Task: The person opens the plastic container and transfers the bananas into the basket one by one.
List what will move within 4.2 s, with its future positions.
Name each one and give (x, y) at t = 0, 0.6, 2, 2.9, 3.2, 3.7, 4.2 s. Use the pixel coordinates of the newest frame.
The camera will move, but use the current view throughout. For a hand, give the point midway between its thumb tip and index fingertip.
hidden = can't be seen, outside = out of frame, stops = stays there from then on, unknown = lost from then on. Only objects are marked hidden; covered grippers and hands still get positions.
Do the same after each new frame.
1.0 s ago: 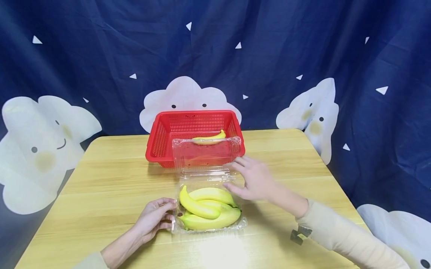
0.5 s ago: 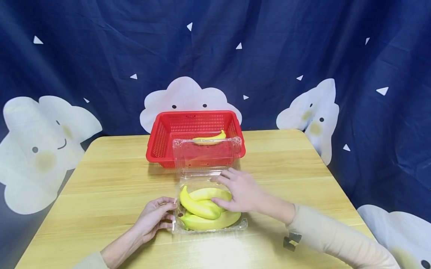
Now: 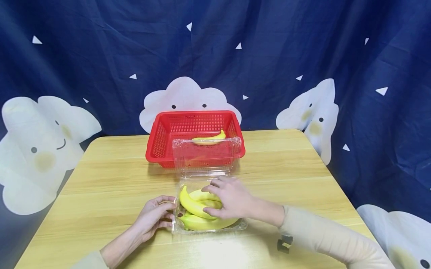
small curved yellow banana: (196, 208) (195, 208) (197, 209) (204, 199) (207, 196) (214, 188) (223, 174)
right hand: (202, 202) (198, 211) (199, 213) (208, 204) (212, 201) (219, 192) (227, 178)

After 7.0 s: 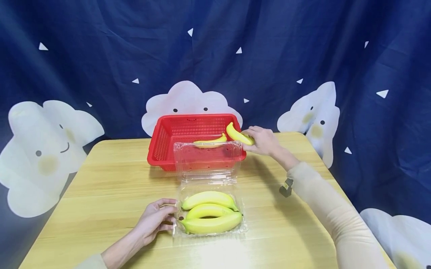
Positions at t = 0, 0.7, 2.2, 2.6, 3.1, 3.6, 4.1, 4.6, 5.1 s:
small curved yellow banana: (238, 136) (235, 138) (217, 150) stops
right hand: (240, 139) (238, 141) (242, 137) (248, 138) (254, 141) (258, 149) (250, 164) (241, 176) (231, 186)

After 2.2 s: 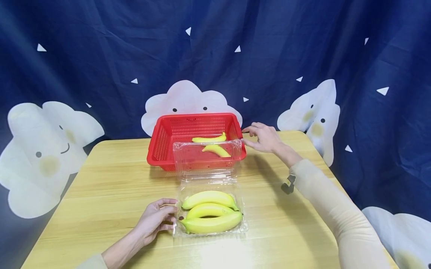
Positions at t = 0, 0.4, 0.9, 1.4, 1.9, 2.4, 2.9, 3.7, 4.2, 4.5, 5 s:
right hand: (242, 136) (248, 137) (254, 140) (257, 148) (249, 163) (240, 175) (230, 185) (221, 202) (221, 214) (222, 220) (221, 225)

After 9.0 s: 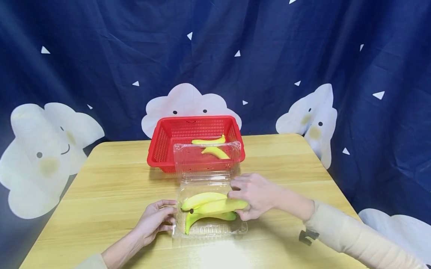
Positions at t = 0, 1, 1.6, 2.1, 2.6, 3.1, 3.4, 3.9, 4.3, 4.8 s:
large yellow banana with dark stem tip: (221, 206) (237, 192) (245, 182) (249, 171) (249, 157) (250, 146) (250, 141) (251, 137) (249, 136) (244, 135)
right hand: (235, 207) (251, 194) (259, 184) (263, 172) (263, 158) (262, 147) (262, 142) (262, 137) (259, 137) (253, 137)

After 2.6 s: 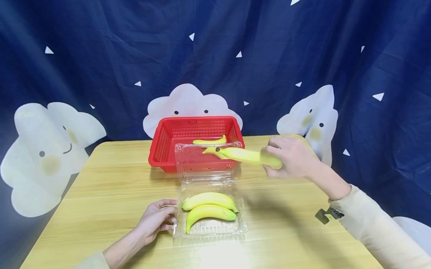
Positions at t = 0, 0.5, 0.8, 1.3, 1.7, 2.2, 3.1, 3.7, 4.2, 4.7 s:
large yellow banana with dark stem tip: (250, 157) (251, 146) (252, 141) (252, 136) (250, 136) (246, 135) (233, 132) (227, 131) (224, 132) (215, 137)
right hand: (264, 158) (263, 147) (263, 142) (263, 138) (260, 138) (254, 137) (240, 132) (234, 131) (230, 132) (229, 131)

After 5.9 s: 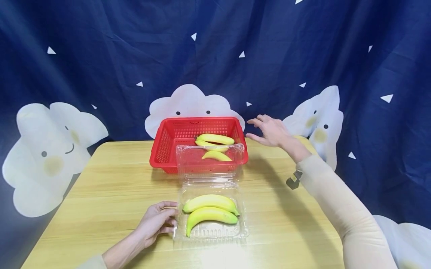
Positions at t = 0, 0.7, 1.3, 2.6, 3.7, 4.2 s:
right hand: (247, 129) (252, 143) (254, 158) (225, 191) (212, 212) (212, 215)

